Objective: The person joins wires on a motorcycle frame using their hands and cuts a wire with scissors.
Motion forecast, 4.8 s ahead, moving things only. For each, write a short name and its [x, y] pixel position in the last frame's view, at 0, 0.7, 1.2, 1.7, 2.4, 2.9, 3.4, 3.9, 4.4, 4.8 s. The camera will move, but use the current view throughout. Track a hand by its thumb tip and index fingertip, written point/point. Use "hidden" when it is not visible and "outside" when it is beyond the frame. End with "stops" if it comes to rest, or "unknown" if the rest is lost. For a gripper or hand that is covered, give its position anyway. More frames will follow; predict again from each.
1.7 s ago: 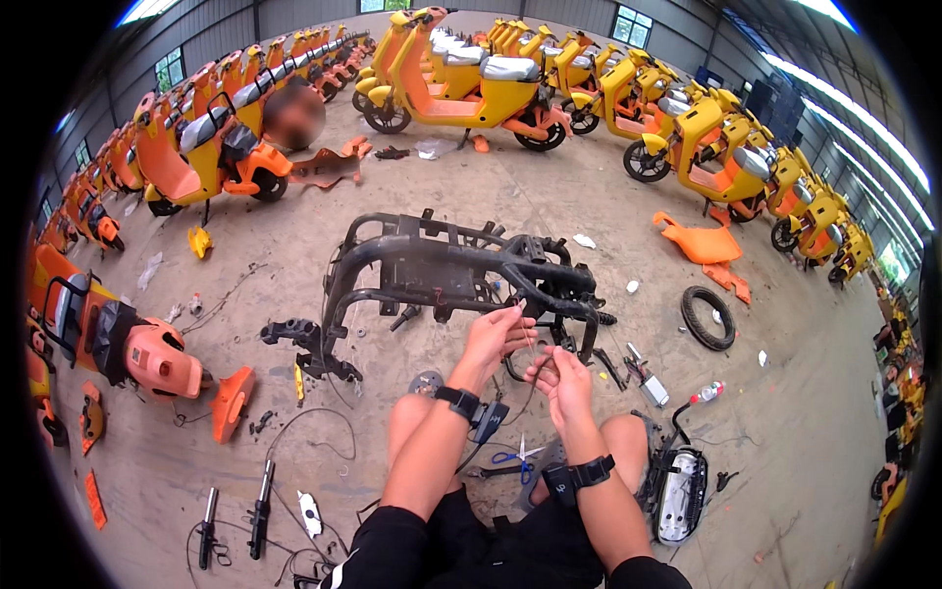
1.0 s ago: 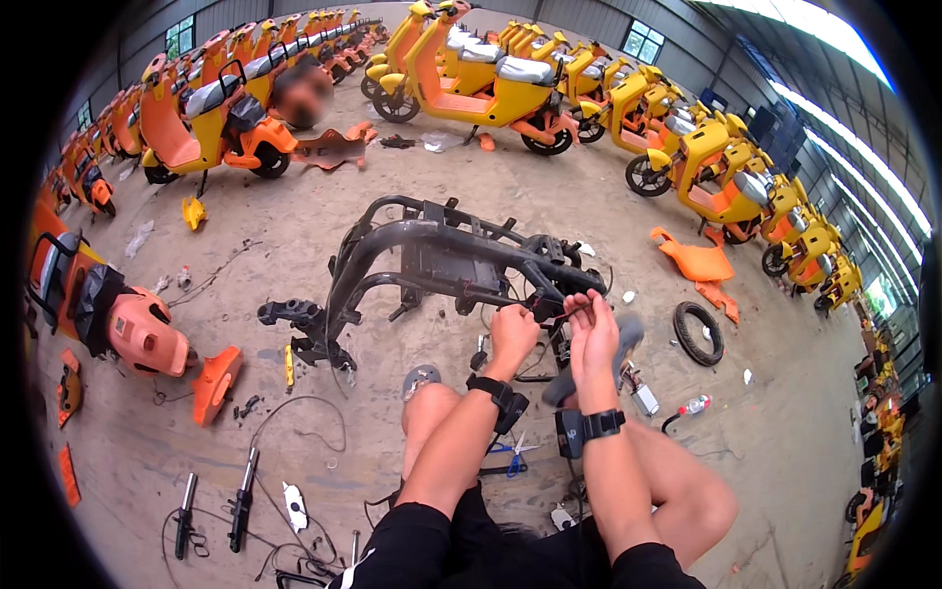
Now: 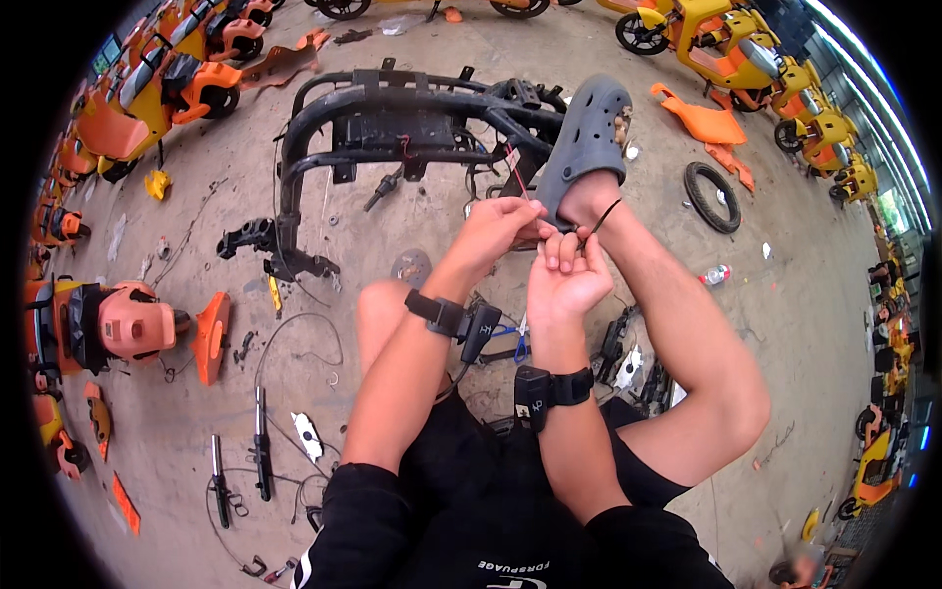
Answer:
black sheathed cable: [587, 233] [579, 295] [574, 301] [594, 310] [576, 312] [588, 313] [589, 317] [593, 324] [638, 320] [627, 242]
thin red wire: [518, 174] [514, 189] [518, 186] [526, 192] [525, 190] [523, 194] [567, 251] [582, 257] [509, 248] [439, 241]
left hand: [534, 199]/[545, 211] [530, 219]/[540, 229] [533, 232]/[544, 232] [534, 223]/[546, 232] [533, 222]/[547, 229] [539, 240]/[546, 241] [563, 278]/[569, 281] [571, 279]/[583, 291] [575, 326]/[583, 314] [568, 293]/[571, 279]
right hand: [597, 235]/[582, 229] [590, 291]/[577, 290] [581, 298]/[567, 296] [610, 309]/[601, 308] [610, 299]/[592, 290] [608, 296]/[592, 289] [613, 298]/[595, 288] [658, 293]/[643, 281] [749, 311]/[721, 281] [605, 268]/[599, 251]

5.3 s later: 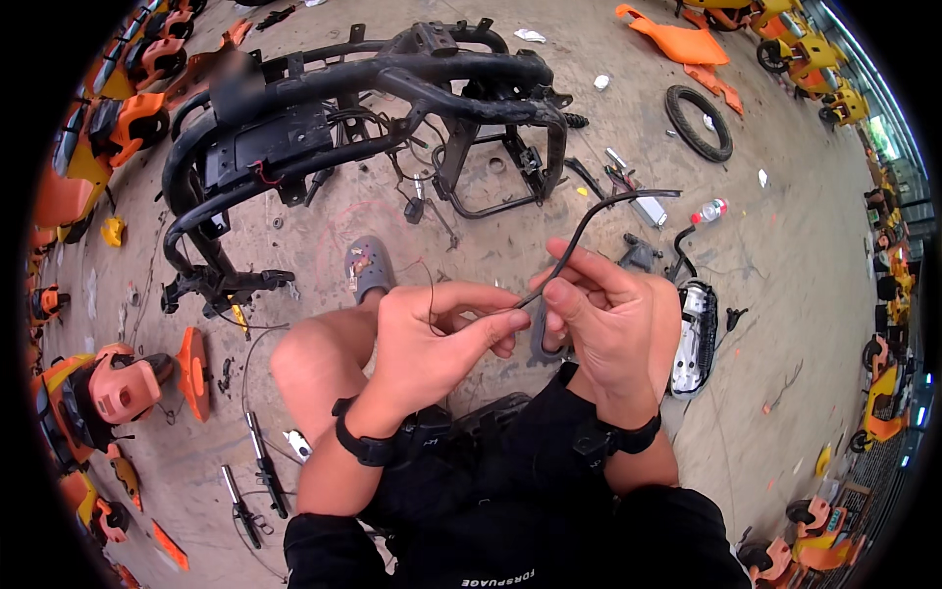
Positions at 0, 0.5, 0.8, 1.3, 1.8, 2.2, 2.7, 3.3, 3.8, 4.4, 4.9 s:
black sheathed cable: [565, 256] [565, 243] [568, 250] [514, 248] [469, 258] [474, 268] [471, 272] [478, 271] [457, 259] [429, 239] [467, 261]
thin red wire: [361, 265] [400, 214] [378, 264] [349, 344] [450, 392] [471, 376] [499, 354] [509, 351] [503, 357] [450, 366] hidden
left hand: [516, 319]/[514, 302] [519, 319]/[521, 313] [516, 321]/[528, 313] [497, 301]/[501, 290] [474, 261]/[493, 258] [472, 254]/[488, 263] [465, 253]/[483, 267] [472, 254]/[488, 266] [445, 228]/[475, 246] [437, 230]/[462, 248] [448, 229]/[482, 229]
right hand: [550, 291]/[546, 242] [565, 268]/[549, 254] [568, 270]/[551, 262] [499, 302]/[503, 310] [500, 306]/[491, 292] [572, 276]/[569, 226] [570, 274]/[560, 222] [569, 265]/[561, 220] [556, 276]/[543, 212] [536, 286]/[516, 242] [556, 271]/[541, 233]

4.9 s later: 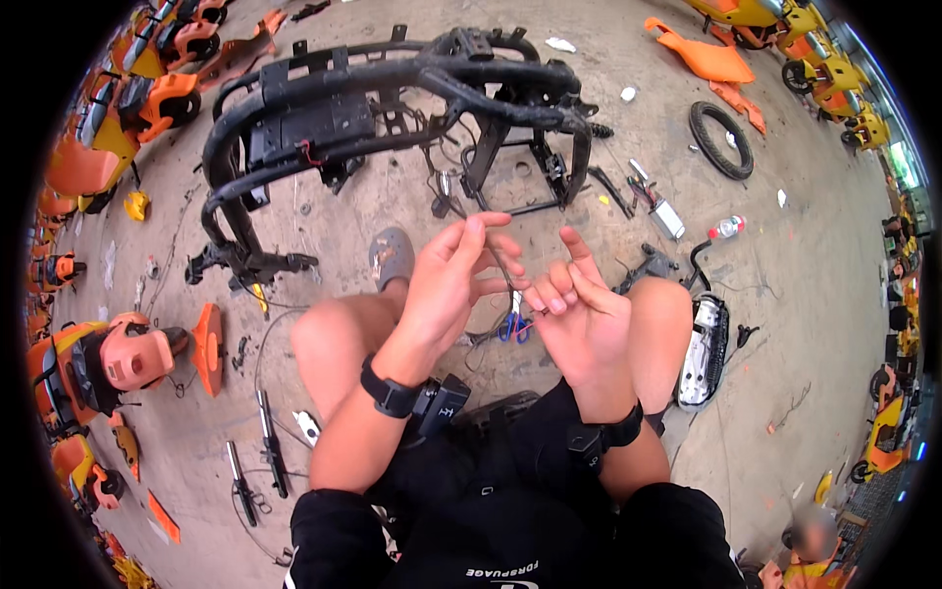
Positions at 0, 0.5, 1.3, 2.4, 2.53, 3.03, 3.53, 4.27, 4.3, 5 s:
black sheathed cable: [492, 250] [479, 242] [544, 181] [505, 175] [483, 155] [404, 142] [386, 139] [427, 186] [430, 188] [503, 238]
thin red wire: hidden hidden hidden hidden [490, 269] [459, 265] [430, 262] hidden hidden hidden
left hand: [476, 219]/[507, 223] [485, 229]/[493, 226] [531, 224]/[534, 228] [483, 204]/[485, 208] [455, 194]/[462, 200] [397, 171]/[421, 189] [383, 158]/[411, 172] [414, 199]/[417, 190] [423, 208]/[421, 191] [475, 266]/[481, 246]
right hand: [573, 265]/[561, 229] [531, 243]/[521, 243] [538, 191]/[529, 189] [541, 182]/[528, 201] [523, 234]/[519, 244] [500, 243]/[477, 252] [449, 254]/[428, 263] [495, 262]/[478, 256] [502, 261]/[485, 255] [517, 255]/[499, 254]

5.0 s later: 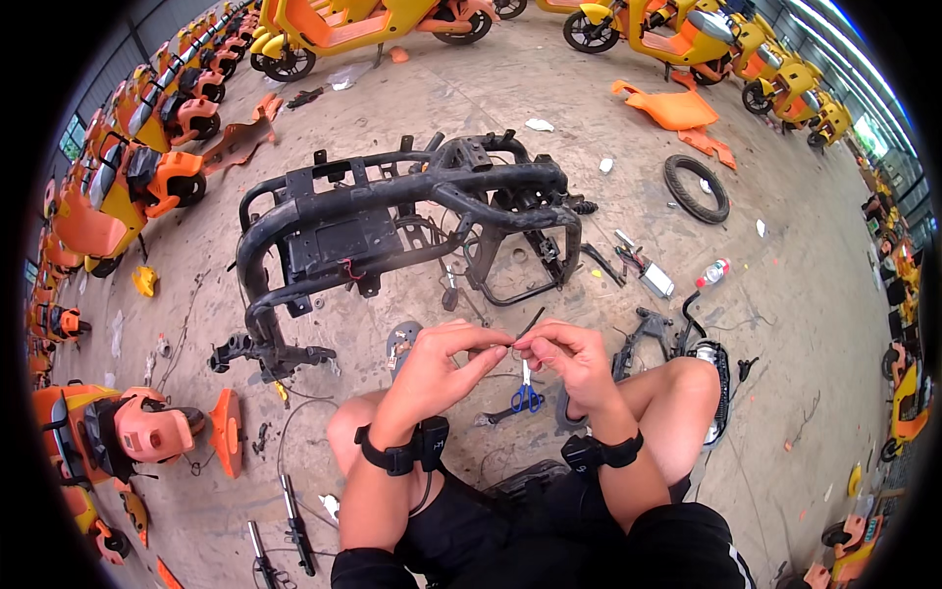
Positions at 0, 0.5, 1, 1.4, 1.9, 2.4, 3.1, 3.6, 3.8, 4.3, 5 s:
blue-handled scissors: [527, 389] [527, 389] [526, 388] [529, 387] [556, 321] [544, 351] [540, 340] [545, 339] [547, 336] [556, 331] [569, 332]
black sheathed cable: [523, 331] [497, 378] [484, 299] [503, 302] [502, 300] [511, 315] [539, 300] [543, 299] [544, 300] stops
thin red wire: hidden [484, 316] [449, 275] [463, 260] [483, 257] [510, 262] [534, 297] [524, 302] [525, 300] [514, 292] [498, 284]
left hand: [502, 357]/[505, 340] [472, 330]/[467, 329] [447, 305]/[443, 303] [458, 300]/[465, 299] [478, 293]/[482, 289] [493, 303]/[497, 303] [502, 324]/[504, 323] stops
right hand: [536, 344]/[521, 344] [518, 347]/[513, 355] [523, 412]/[532, 410] [523, 407]/[533, 403] [568, 334]/[550, 330] [545, 400]/[543, 361] [532, 398]/[543, 356] [531, 389]/[545, 359] [530, 383]/[552, 359] [542, 371]/[564, 350] [560, 369]/[578, 348]

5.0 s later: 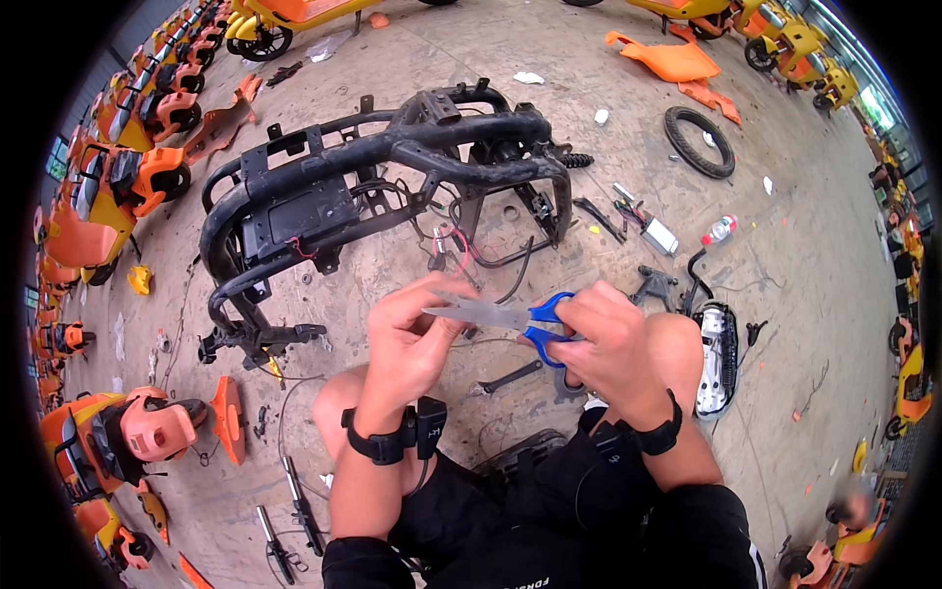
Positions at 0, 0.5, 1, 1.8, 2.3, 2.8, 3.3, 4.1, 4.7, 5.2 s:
blue-handled scissors: [523, 320] [610, 254] [541, 318] [534, 369] [520, 375] [506, 381] stops
black sheathed cable: [520, 275] [490, 301] [468, 337] [411, 300] [402, 363] [407, 373] hidden hidden hidden [504, 362]
thin red wire: [458, 253] hidden hidden hidden hidden hidden hidden hidden hidden [502, 260]
left hand: [466, 305]/[473, 302] [461, 315]/[469, 314] [356, 320]/[373, 327] [402, 333]/[403, 332] [470, 373]/[468, 365] [481, 371]/[479, 362] [381, 370]/[400, 362] [407, 298]/[432, 304] [482, 339]/[486, 333] [514, 360]/[511, 356]
right hand: [542, 345]/[561, 322] [565, 288]/[560, 272] [520, 318]/[528, 341] [524, 386]/[532, 391] [529, 384]/[537, 391] [487, 327]/[493, 328] [440, 290]/[446, 290] [439, 280]/[445, 277] [514, 317]/[527, 319] [513, 264]/[509, 255]

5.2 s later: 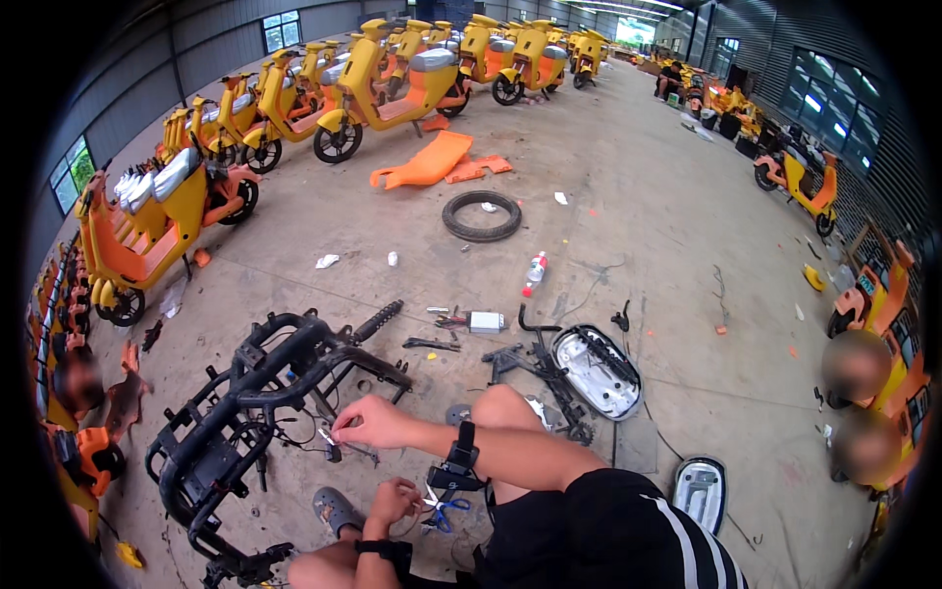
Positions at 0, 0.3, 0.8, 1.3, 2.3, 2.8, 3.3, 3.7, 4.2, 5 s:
black sheathed cable: [414, 498] [412, 496] [384, 497] [352, 497] [334, 511] [347, 525] [347, 523] [349, 525] [348, 520] [330, 493]
thin red wire: [333, 437] [327, 435] [321, 447] [322, 467] [320, 476] [319, 474] [320, 470] [322, 468] [319, 473] [342, 478]
left hand: [418, 492]/[416, 490] [422, 504]/[422, 500] [432, 496]/[430, 494] [397, 464]/[406, 459] [281, 469]/[283, 465] [321, 467]/[315, 458] [315, 469]/[309, 457] [319, 469]/[322, 461] [318, 471]/[307, 454] [311, 471]/[294, 452]
right hand: [339, 436]/[337, 431] [331, 431]/[328, 428] [327, 442]/[325, 442] [327, 470]/[321, 469] [332, 471]/[333, 473] [328, 481]/[317, 472] [329, 477]/[330, 475] [327, 474]/[331, 479] [325, 477]/[331, 481] [348, 475]/[349, 470]

